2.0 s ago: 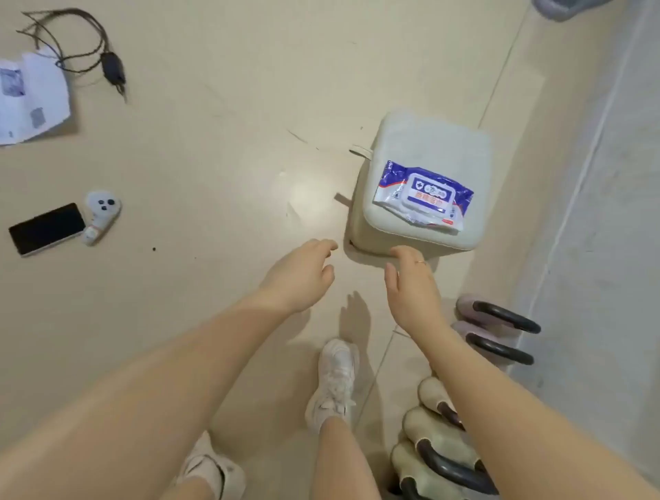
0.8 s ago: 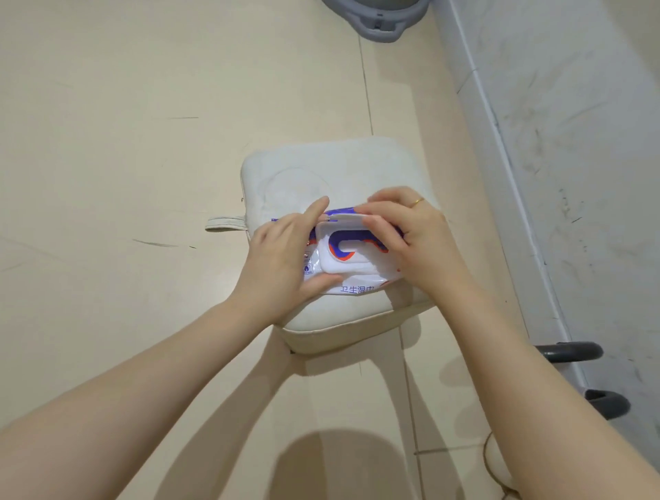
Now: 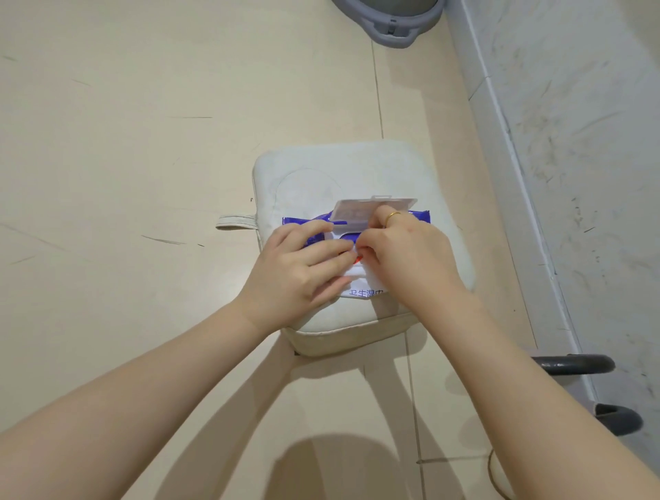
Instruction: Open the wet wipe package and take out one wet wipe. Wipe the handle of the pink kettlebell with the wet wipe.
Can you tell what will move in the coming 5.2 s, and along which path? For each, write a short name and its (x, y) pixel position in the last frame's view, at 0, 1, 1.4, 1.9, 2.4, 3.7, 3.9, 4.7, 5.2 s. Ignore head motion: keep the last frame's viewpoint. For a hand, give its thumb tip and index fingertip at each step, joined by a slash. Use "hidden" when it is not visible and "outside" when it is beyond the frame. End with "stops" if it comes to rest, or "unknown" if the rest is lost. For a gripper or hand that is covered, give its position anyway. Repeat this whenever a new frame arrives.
large blue and white wet wipe package: (356, 253) (358, 253) (358, 256) (361, 253) (363, 252) (322, 226) stops
white wet wipe: hidden (365, 249) (383, 239) (375, 240) (430, 278) (570, 414) (584, 414) (571, 382) (522, 372)
left hand: (351, 264)/(352, 250) (348, 260)/(355, 248) (352, 264)/(355, 248) (346, 265)/(347, 253) (361, 254)/(381, 207) (554, 356)/(571, 364) (528, 367)/(550, 363) (549, 349)/(563, 362) (532, 351)/(542, 360)
right hand: (374, 256)/(374, 261) (377, 244)/(372, 243) (405, 233)/(400, 223) (398, 229)/(392, 235) (427, 229)/(423, 232) (624, 479)/(555, 426) (654, 445)/(620, 415) (598, 371)/(576, 362) (516, 363)/(532, 363)

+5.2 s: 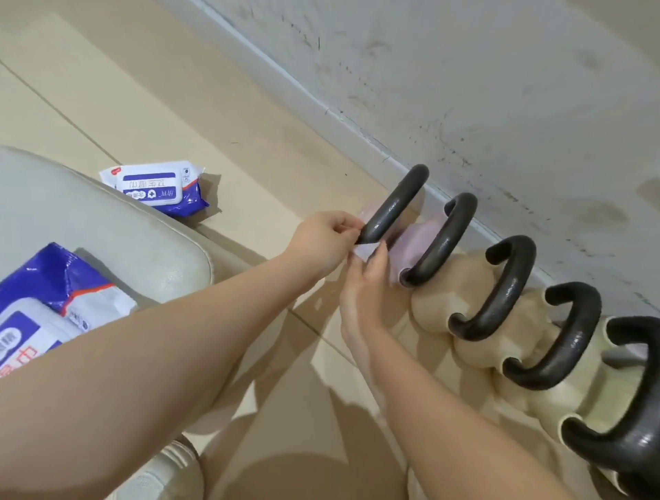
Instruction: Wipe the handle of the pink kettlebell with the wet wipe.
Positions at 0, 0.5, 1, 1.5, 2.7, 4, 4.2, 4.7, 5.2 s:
white wet wipe: (366, 250) (361, 244) (400, 210) (340, 269) (376, 221) (388, 218) (420, 193) (388, 198) (397, 221)
left hand: (352, 232)/(367, 230) (334, 209)/(360, 228) (309, 209)/(333, 222) (285, 217)/(314, 229) (373, 247)/(364, 234) (397, 226)/(380, 213) (389, 248)/(367, 236) (367, 260)/(341, 249) (366, 276)/(349, 259)
right hand: (353, 252)/(371, 232) (351, 236)/(355, 229) (359, 240)/(349, 216) (339, 275)/(333, 236) (399, 208)/(381, 201) (400, 211)/(389, 201) (433, 202)/(423, 187) (383, 215)/(372, 184) (415, 175)/(380, 202)

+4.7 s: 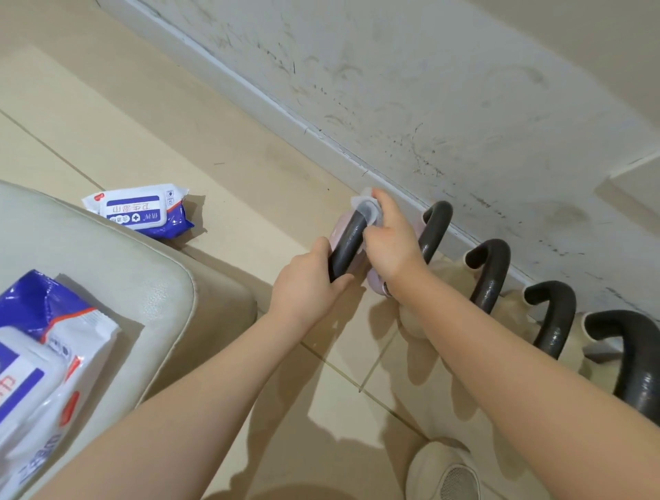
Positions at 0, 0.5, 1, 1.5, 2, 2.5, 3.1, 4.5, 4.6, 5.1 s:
white wet wipe: (367, 209) (378, 231) (344, 236) (387, 204) (383, 207) (362, 227) (344, 262) (343, 251) (336, 254) (363, 218)
left hand: (350, 271)/(324, 262) (351, 287)/(332, 271) (356, 274)/(335, 265) (379, 247)/(356, 238) (381, 234)/(363, 227) (314, 251)/(329, 236) (299, 218)/(323, 207) (347, 280)/(341, 260) (349, 278)/(342, 261) (360, 251)/(353, 237)
right hand: (363, 226)/(351, 197) (391, 187)/(360, 214) (345, 209)/(354, 232) (417, 185)/(385, 191) (388, 183)/(377, 176) (374, 197)/(358, 207) (330, 252)/(352, 246) (351, 237)/(364, 237) (347, 249)/(357, 249) (375, 198)/(367, 189)

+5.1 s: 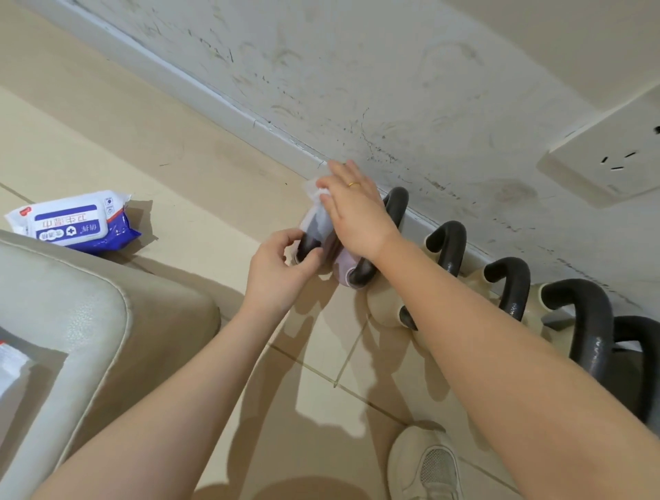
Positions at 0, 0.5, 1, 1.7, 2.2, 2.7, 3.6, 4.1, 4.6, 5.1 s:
white wet wipe: (318, 211) (345, 208) (340, 181) (340, 214) (425, 235) (396, 209) (370, 284) (349, 289) (333, 278) (341, 276)
left hand: (315, 246)/(308, 232) (320, 228)/(314, 214) (326, 225)/(321, 210) (306, 240)/(312, 228) (372, 247)/(371, 244) (370, 250)/(369, 251) (371, 251)/(378, 242) (346, 257)/(367, 254) (296, 256)/(333, 261) (279, 258)/(318, 273)
right hand: (326, 189)/(319, 181) (357, 191)/(358, 189) (344, 166)/(345, 175) (328, 224)/(321, 215) (429, 232)/(424, 234) (400, 197)/(382, 200) (370, 280)/(389, 257) (345, 292)/(359, 245) (348, 305)/(357, 298) (361, 294)/(357, 298)

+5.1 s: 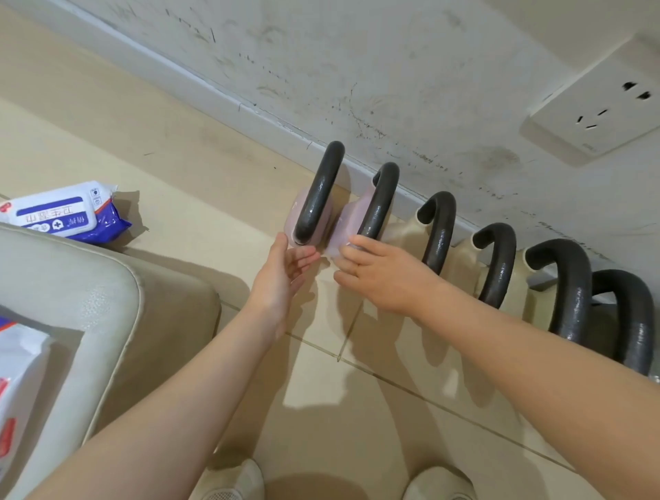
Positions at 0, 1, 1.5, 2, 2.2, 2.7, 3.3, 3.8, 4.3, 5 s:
white wet wipe: (341, 250) (373, 202) (362, 215) (363, 187) (379, 185) (368, 192) (379, 193) (360, 245) (359, 240) (344, 226)
left hand: (281, 235)/(320, 248) (373, 242)/(363, 243) (379, 236)/(359, 242) (368, 254)/(353, 258) (368, 252)/(351, 259) (366, 242)/(355, 251) (377, 234)/(371, 241) (359, 227)/(381, 239) (325, 225)/(363, 239) (295, 228)/(327, 250)
right hand: (363, 265)/(358, 272) (372, 180)/(367, 181) (360, 199)/(359, 206) (373, 167)/(374, 193) (382, 164)/(373, 175) (377, 196)/(360, 209) (372, 180)/(364, 201) (335, 248)/(343, 236) (348, 250)/(352, 236) (359, 224)/(362, 231)

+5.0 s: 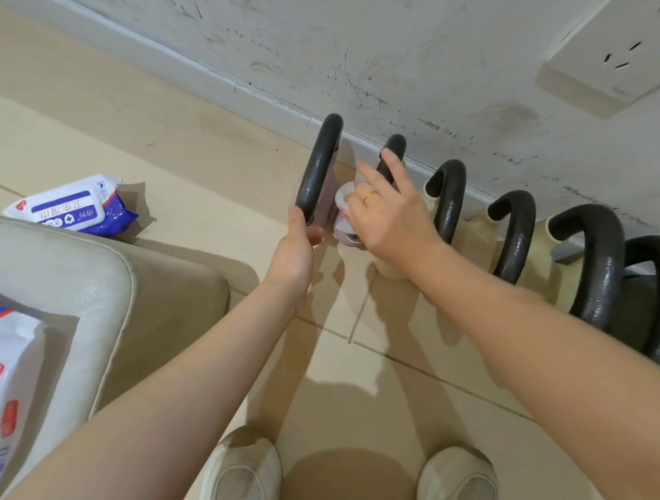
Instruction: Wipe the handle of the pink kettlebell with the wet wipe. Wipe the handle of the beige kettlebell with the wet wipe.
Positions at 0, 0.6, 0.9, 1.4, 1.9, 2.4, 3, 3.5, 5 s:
white wet wipe: (345, 204) (362, 179) (383, 160) (339, 175) (496, 200) (467, 233) (456, 210) (451, 218) (425, 210)
left hand: (293, 208)/(328, 230) (380, 217)/(369, 206) (387, 205)/(375, 205) (369, 214)/(363, 224) (434, 221)/(419, 203) (451, 234)/(446, 227) (449, 237)/(450, 199) (451, 235)/(450, 197) (450, 241)/(439, 244)
right hand: (360, 201)/(365, 208) (370, 167)/(377, 142) (402, 131)/(390, 140) (358, 161)/(345, 176) (509, 195)/(512, 162) (467, 213)/(466, 219) (461, 213)/(478, 191) (451, 181)/(438, 192) (426, 195)/(441, 218)

